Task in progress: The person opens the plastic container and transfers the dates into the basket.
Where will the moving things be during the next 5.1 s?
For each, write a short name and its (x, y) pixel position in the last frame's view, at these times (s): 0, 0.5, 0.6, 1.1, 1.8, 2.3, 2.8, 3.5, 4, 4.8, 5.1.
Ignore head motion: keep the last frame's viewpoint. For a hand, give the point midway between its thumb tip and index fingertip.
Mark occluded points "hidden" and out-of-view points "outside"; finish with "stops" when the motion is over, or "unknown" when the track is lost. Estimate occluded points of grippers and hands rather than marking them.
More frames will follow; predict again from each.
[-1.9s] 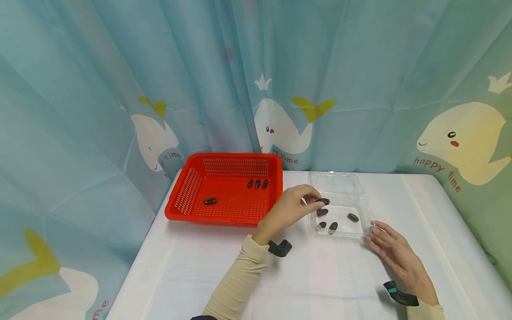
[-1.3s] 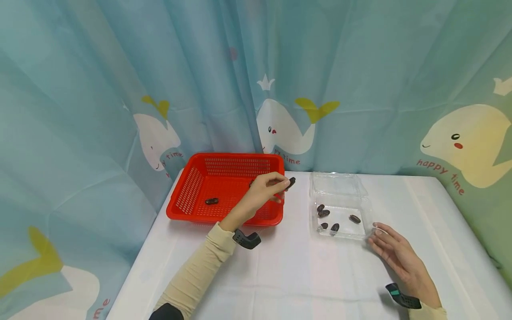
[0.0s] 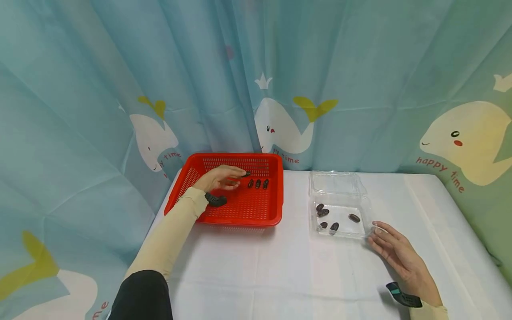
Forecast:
left hand: (244, 174) (243, 173) (243, 174) (241, 178) (239, 181) (237, 181) (247, 177) (265, 180) (285, 187) (317, 205) (326, 210)

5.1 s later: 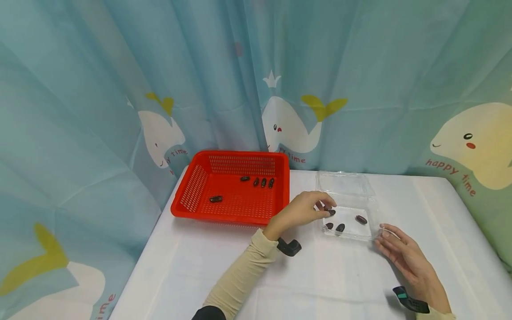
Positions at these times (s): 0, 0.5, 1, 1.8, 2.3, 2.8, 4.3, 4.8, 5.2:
dark brown date: (340, 228) (340, 228) (341, 228) (340, 230) (340, 232) (340, 232) (302, 186) (274, 174) (256, 171)
left hand: (333, 211) (347, 223) (348, 228) (346, 232) (344, 234) (344, 232) (299, 184) (271, 174) (253, 169)

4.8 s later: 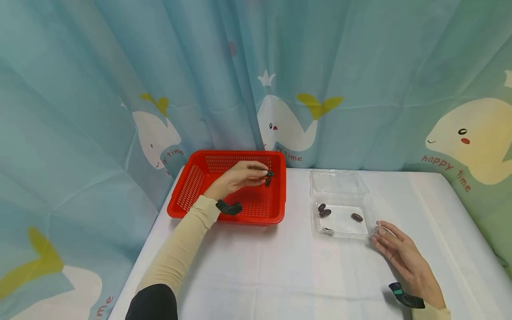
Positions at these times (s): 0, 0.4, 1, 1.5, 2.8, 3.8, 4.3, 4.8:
dark brown date: (270, 173) (252, 170) (235, 173) (232, 177) stops
left hand: (267, 173) (249, 168) (232, 170) (230, 174) (224, 171) (244, 181) (266, 193) (295, 202)

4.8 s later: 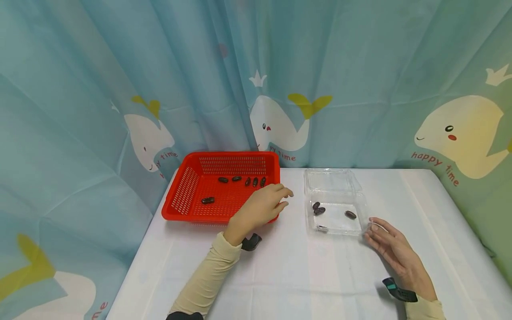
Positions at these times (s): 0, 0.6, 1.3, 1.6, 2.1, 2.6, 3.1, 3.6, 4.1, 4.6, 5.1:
dark brown date: (350, 214) (350, 214) (350, 214) (350, 214) (350, 214) (350, 214) (350, 215) (351, 215) (355, 208) (345, 194) (318, 185)
left hand: (290, 201) (322, 215) (342, 221) (344, 225) (348, 230) (351, 224) (353, 214) (353, 219) (358, 210) (351, 197) (321, 183)

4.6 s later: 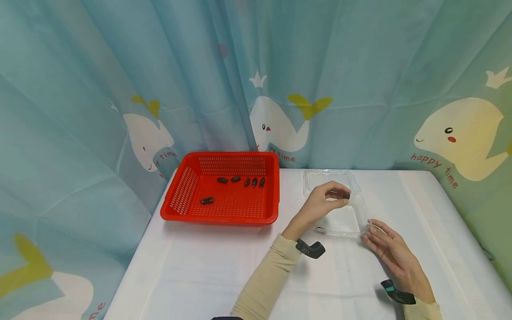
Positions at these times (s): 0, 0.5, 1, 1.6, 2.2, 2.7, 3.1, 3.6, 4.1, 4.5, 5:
dark brown date: (345, 196) (318, 186) (288, 185) (258, 186) (233, 187) (229, 179) (220, 171) (214, 172) (213, 176) (211, 179) (212, 182)
left hand: (350, 198) (321, 184) (289, 183) (257, 183) (233, 184) (228, 176) (219, 167) (212, 169) (214, 171) (213, 176) (214, 179)

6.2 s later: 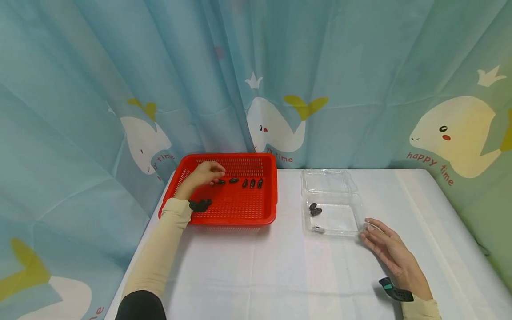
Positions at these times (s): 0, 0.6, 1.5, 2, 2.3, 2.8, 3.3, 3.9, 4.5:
dark brown date: (318, 229) (318, 229) (318, 229) (318, 229) (318, 229) (318, 229) (321, 229) (325, 224) (325, 220)
left hand: (223, 174) (247, 180) (299, 205) (319, 225) (323, 228) (325, 231) stops

